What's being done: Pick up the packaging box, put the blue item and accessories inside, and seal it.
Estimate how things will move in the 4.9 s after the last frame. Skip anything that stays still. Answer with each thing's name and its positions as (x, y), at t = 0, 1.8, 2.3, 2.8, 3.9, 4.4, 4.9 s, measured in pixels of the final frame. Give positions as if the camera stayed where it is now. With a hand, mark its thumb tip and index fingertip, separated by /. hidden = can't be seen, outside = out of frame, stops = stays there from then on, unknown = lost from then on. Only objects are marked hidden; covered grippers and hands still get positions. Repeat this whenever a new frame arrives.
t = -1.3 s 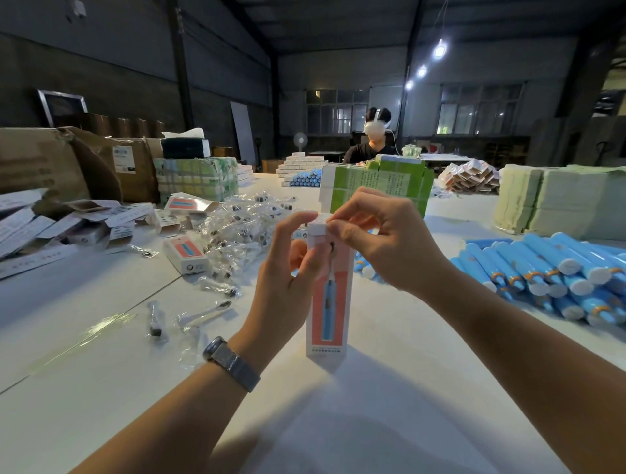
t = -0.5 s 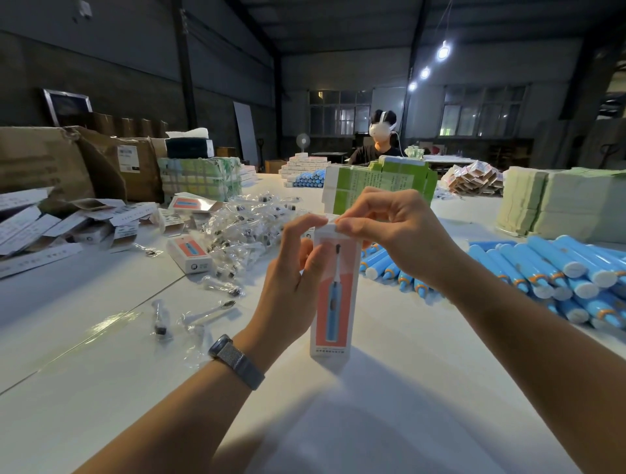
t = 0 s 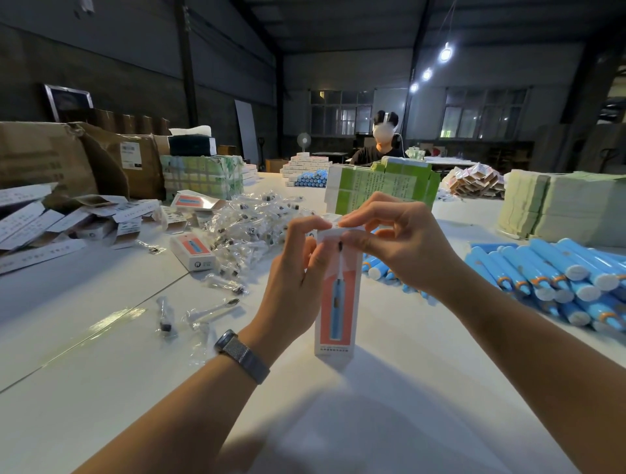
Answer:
pink and white toothbrush box: (337, 293) hidden hidden outside hidden hidden hidden
pink and white toothbrush box: (192, 251) hidden hidden hidden (184, 246) (323, 212) (337, 262)

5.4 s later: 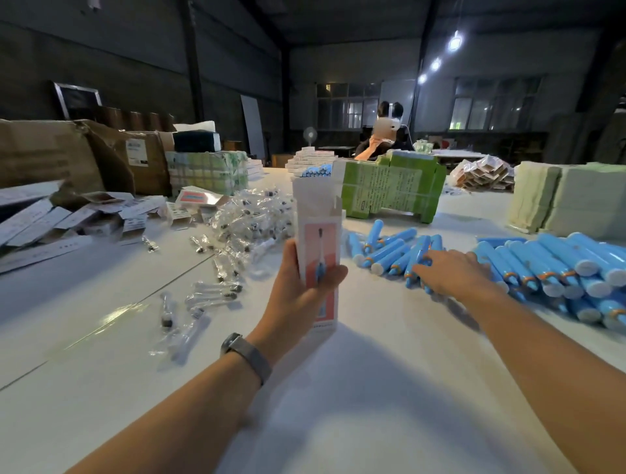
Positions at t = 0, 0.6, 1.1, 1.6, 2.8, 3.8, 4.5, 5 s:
pink and white toothbrush box: (320, 262) (305, 250) (320, 264) (333, 260) (225, 199) (283, 232) (299, 242) (309, 255)
blue electric toothbrush handle: hidden (367, 234) (396, 156) (368, 177) hidden hidden hidden hidden
wrapped toothbrush head: (180, 338) (180, 338) (180, 338) (180, 338) hidden (332, 202) (322, 191) hidden
left hand: (345, 269)/(325, 246) (328, 264)/(303, 247) (339, 270)/(326, 245) (349, 270)/(334, 252) (244, 204)/(201, 195) (296, 243)/(269, 232) (312, 253)/(287, 243) (327, 246)/(306, 236)
right hand: (421, 268)/(423, 261) (360, 218)/(371, 213) (409, 93)/(408, 101) (359, 143)/(389, 109) (217, 280)/(209, 274) (330, 198)/(336, 178) (314, 190)/(324, 174) (311, 194)/(311, 208)

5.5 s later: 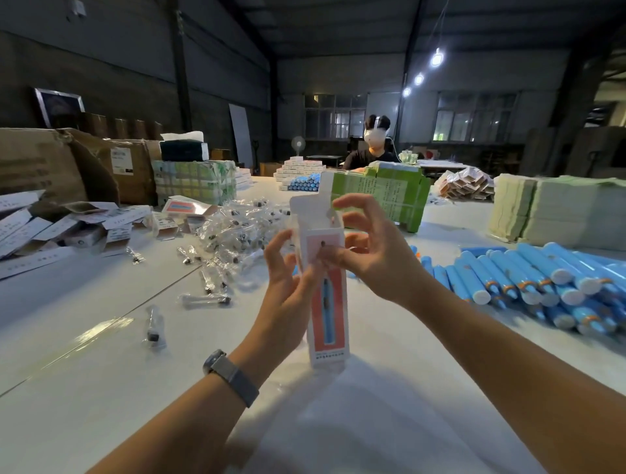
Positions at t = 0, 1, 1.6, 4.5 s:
left hand: (320, 261)/(303, 234) (312, 263)/(328, 235) (312, 262)/(319, 237) unknown
right hand: (319, 250)/(332, 207) (336, 246)/(338, 224) (334, 230)/(332, 236) unknown

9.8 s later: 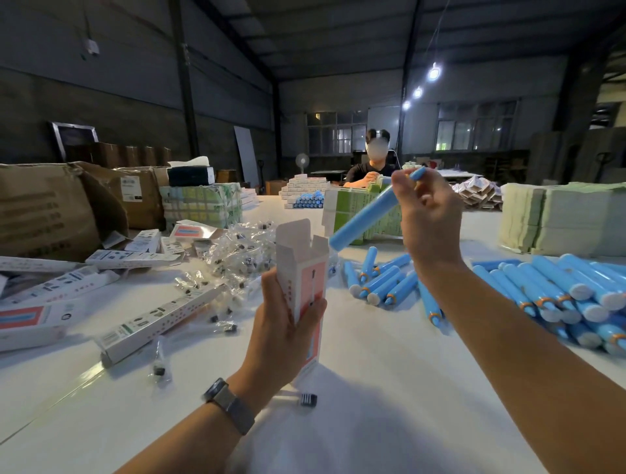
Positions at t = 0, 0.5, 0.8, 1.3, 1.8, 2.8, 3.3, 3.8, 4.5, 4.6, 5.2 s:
pink and white toothbrush box: (305, 298) (304, 297) (304, 301) (295, 293) (243, 287) (296, 284) (293, 298) (302, 318) (300, 323) stops
blue electric toothbrush handle: (374, 212) (342, 208) (337, 212) hidden hidden hidden hidden hidden hidden hidden hidden
wrapped toothbrush head: (293, 398) (293, 398) (293, 398) (293, 398) (294, 392) (318, 248) hidden hidden hidden hidden hidden
left hand: (322, 299)/(296, 282) (319, 298)/(294, 285) (321, 300)/(293, 285) (310, 293)/(290, 279) (256, 272)/(230, 263) (311, 298)/(284, 279) (308, 289)/(282, 272) (302, 273)/(280, 231) (289, 274)/(285, 256) (291, 275)/(287, 257) (294, 276)/(292, 259)
right hand: (397, 169)/(393, 180) (356, 155)/(373, 140) (341, 158)/(373, 135) (295, 252)/(299, 250) (294, 387)/(261, 366) (317, 249)/(316, 235) (305, 264)/(305, 256) (308, 263)/(323, 231) (304, 267)/(301, 256) (304, 270)/(303, 255) (303, 258)/(308, 259)

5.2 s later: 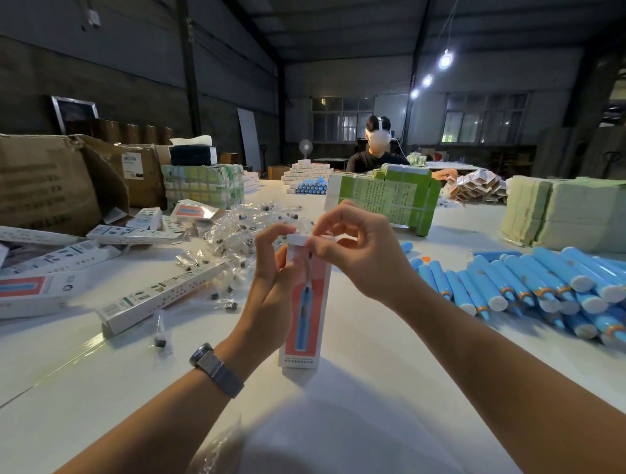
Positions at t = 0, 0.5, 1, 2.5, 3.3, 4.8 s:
left hand: (298, 254)/(296, 236) (291, 239)/(290, 239) (297, 246)/(303, 229) (306, 247)/(304, 230) (333, 291)/(308, 234) unknown
right hand: (307, 237)/(313, 236) (303, 242)/(299, 237) (312, 232)/(303, 232) (307, 240)/(303, 238) (306, 235)/(306, 238) unknown

